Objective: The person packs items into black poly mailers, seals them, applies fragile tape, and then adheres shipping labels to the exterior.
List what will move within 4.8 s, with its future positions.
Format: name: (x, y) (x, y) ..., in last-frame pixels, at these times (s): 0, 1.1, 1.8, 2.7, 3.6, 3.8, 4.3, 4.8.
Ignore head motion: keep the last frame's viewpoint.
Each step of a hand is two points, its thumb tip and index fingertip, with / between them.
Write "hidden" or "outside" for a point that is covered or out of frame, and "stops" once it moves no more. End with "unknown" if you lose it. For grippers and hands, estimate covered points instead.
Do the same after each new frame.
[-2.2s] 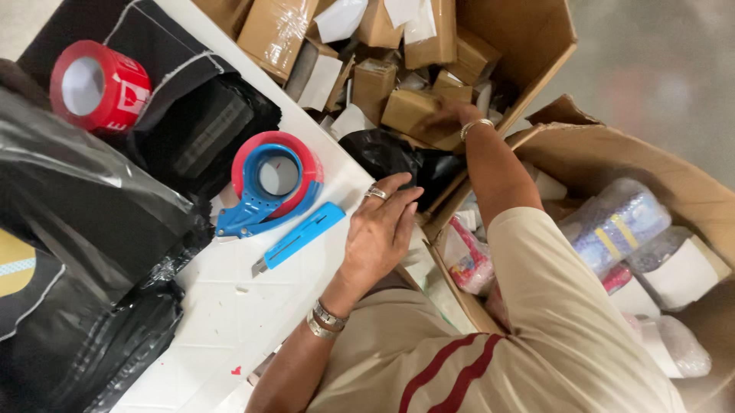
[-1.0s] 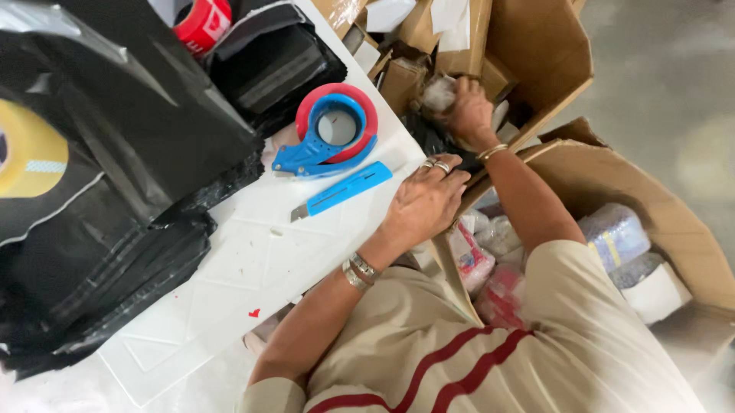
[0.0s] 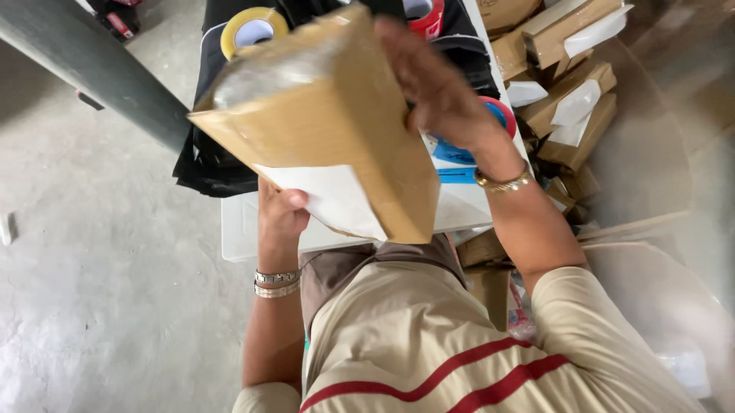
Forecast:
open cardboard box with bubble-wrapped contents: (322, 132) (310, 147) (316, 144) (319, 147) (323, 150) (317, 151) stops
white shipping label: (327, 200) (351, 204) (332, 197) (340, 206) (442, 229) (445, 229) (457, 238) (425, 225)
left hand: (301, 192)/(294, 135) (331, 214)/(298, 181) (321, 176)/(269, 125) (325, 177)/(287, 138) (323, 183)/(281, 140) (369, 228)/(364, 217) (452, 267)/(452, 211) (442, 274)/(448, 229)
right hand: (430, 115)/(383, 42) (627, 134)/(630, 123) (384, 202)/(381, 171) (380, 195)/(386, 199) (456, 201)/(448, 184) (458, 205)/(447, 194) (468, 179)/(468, 175) (439, 90)/(439, 78)

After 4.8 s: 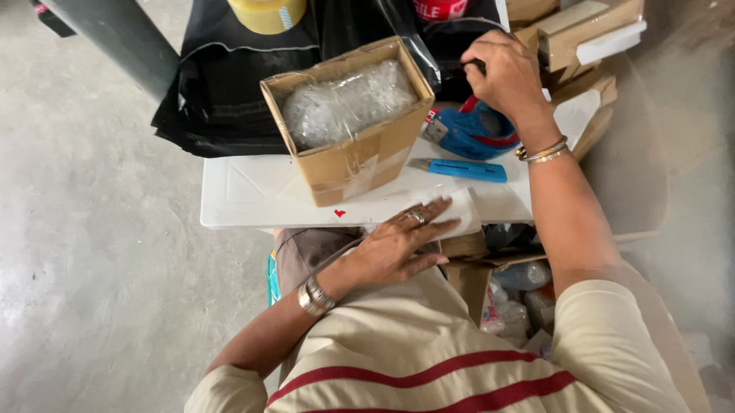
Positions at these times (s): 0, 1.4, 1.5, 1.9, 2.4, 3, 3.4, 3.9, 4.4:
white shipping label: (450, 213) (450, 234) stops
black poly mailer: hidden (257, 106) (251, 99) (244, 97) (244, 104) (191, 158) (381, 255) (334, 258) (376, 213)
left hand: (445, 265)/(459, 220) (238, 101)/(258, 84) (244, 94)/(259, 82) (255, 85)/(250, 79) (259, 85)/(268, 77) (56, 205)/(45, 168) (330, 283)/(341, 262) (245, 277)/(248, 271) (260, 182)/(256, 191)
right hand: (466, 73)/(469, 61) (427, 187)/(423, 181) (407, 191)/(402, 188) (373, 207)/(370, 202) (364, 213)/(364, 207) (373, 212)/(374, 188) (429, 237)/(385, 217) (431, 200)/(412, 188) (497, 198)/(489, 174)

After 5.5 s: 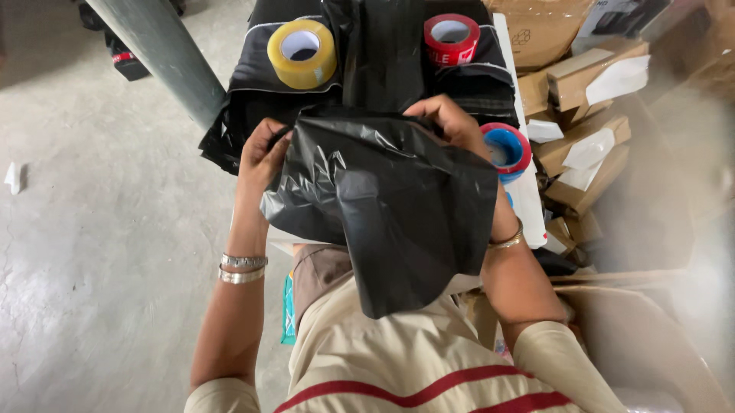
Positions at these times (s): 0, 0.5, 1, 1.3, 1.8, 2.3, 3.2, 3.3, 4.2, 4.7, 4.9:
black poly mailer: (385, 195) (380, 214) (325, 247) (355, 192) (368, 211) (366, 92) (355, 224) (359, 221) (353, 223) (345, 224) (341, 226)
left hand: (290, 136)/(291, 141) (277, 179)/(274, 177) (290, 231)/(290, 211) (301, 216)/(298, 197) (278, 170)/(272, 148) (183, 97)/(187, 114) (316, 297)/(294, 253) (300, 299)/(290, 259) (297, 313)/(288, 268) (290, 315)/(287, 271) (290, 315)/(283, 271)
right hand: (411, 137)/(410, 125) (415, 169)/(412, 153) (416, 185)/(411, 158) (410, 192)/(406, 173) (408, 190)/(420, 155) (463, 99)/(463, 86) (433, 275)/(428, 217) (445, 265)/(436, 216) (306, 325)/(305, 313) (297, 337)/(300, 329) (356, 315)/(362, 312)

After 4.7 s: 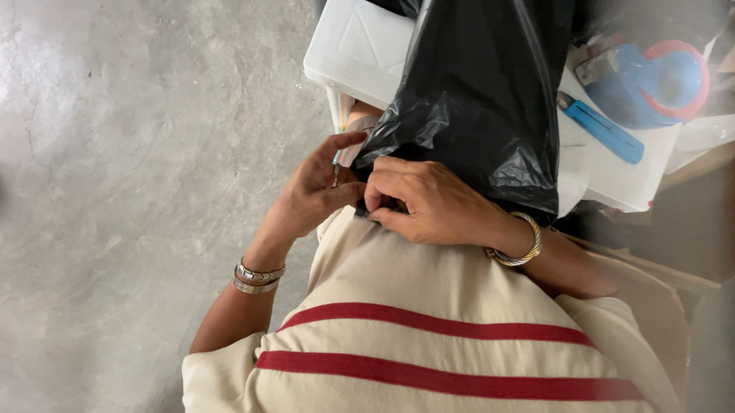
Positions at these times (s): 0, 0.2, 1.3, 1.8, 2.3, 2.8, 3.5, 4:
black poly mailer: (477, 103) (471, 104) (464, 110) (466, 91) (477, 83) (517, 18) (554, 8) (488, 83)
blue tape dispenser with red fragile tape: (645, 85) (645, 85) (645, 85) (645, 85) (645, 85) (645, 85) (717, 91) (637, 8)
left hand: (361, 188)/(365, 138) (362, 188)/(363, 137) (371, 185)/(415, 176) (378, 115)/(368, 138) (397, 121)/(396, 101) (474, 112)/(478, 26) (491, 146)/(492, 83) (501, 147)/(510, 114)
right hand: (373, 215)/(379, 207) (452, 214)/(462, 214) (527, 213)/(496, 193) (542, 146)/(538, 168) (582, 154)/(604, 119) (602, 122)/(660, 59) outside (646, 34)/outside

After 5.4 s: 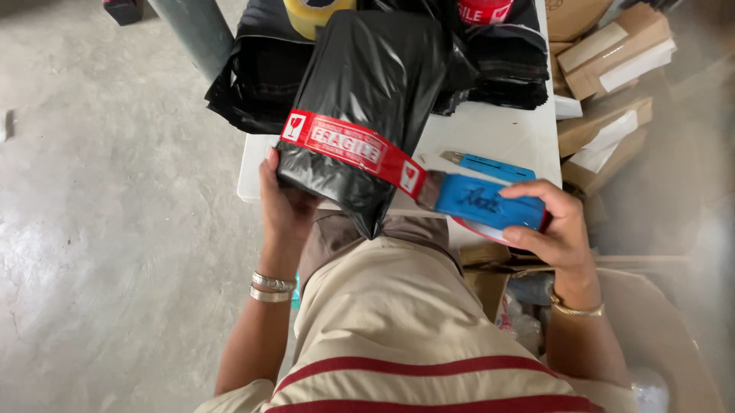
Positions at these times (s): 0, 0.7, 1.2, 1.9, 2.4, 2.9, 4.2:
white shipping label: (465, 235) (465, 235) (465, 235) (465, 235) (477, 223) (509, 147) (399, 118)
black poly mailer: (365, 115) (379, 102) (381, 109) (370, 154) (378, 148) (355, 142) (355, 142)
blue tape dispenser with red fragile tape: (488, 206) (479, 169) (478, 206) (511, 120) (512, 132) stops
left hand: (271, 154)/(302, 146) (407, 226)/(400, 186) (403, 200)/(411, 167) (274, 125)/(297, 117) (395, 164)/(358, 102) (410, 180)/(414, 158) (394, 171)/(392, 162)
right hand: (509, 231)/(510, 198) (478, 189)/(470, 148) (451, 228)/(452, 197) (518, 157)/(519, 108) (501, 244)/(502, 227) (533, 177)/(524, 172) (414, 182)/(413, 179)

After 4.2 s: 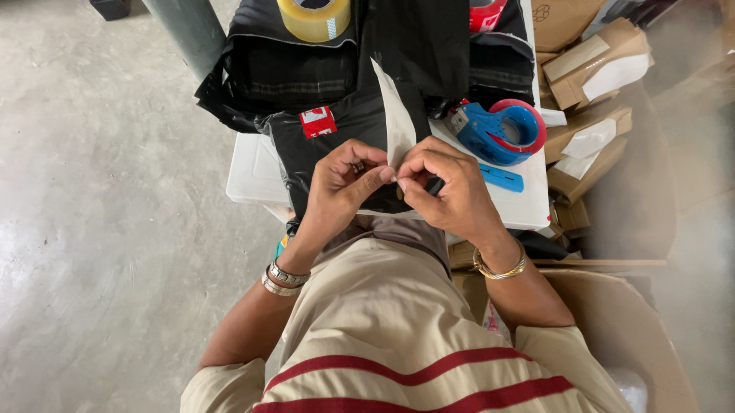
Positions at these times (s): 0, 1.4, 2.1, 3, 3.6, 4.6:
white shipping label: (395, 118) (411, 123) (420, 124) (390, 142) (370, 140) (372, 117)
white label backing paper: hidden hidden hidden hidden (393, 184) (486, 138)
left hand: (387, 171)/(385, 162) (390, 181)/(401, 165) (394, 184)/(403, 170) (368, 188)/(372, 184) (374, 178)/(375, 173) (351, 154)/(359, 151)
right hand: (406, 182)/(405, 179) (408, 181)/(412, 176) (403, 179)/(407, 176) (391, 173)/(405, 173) (407, 181)/(424, 184) (508, 136)/(500, 135)

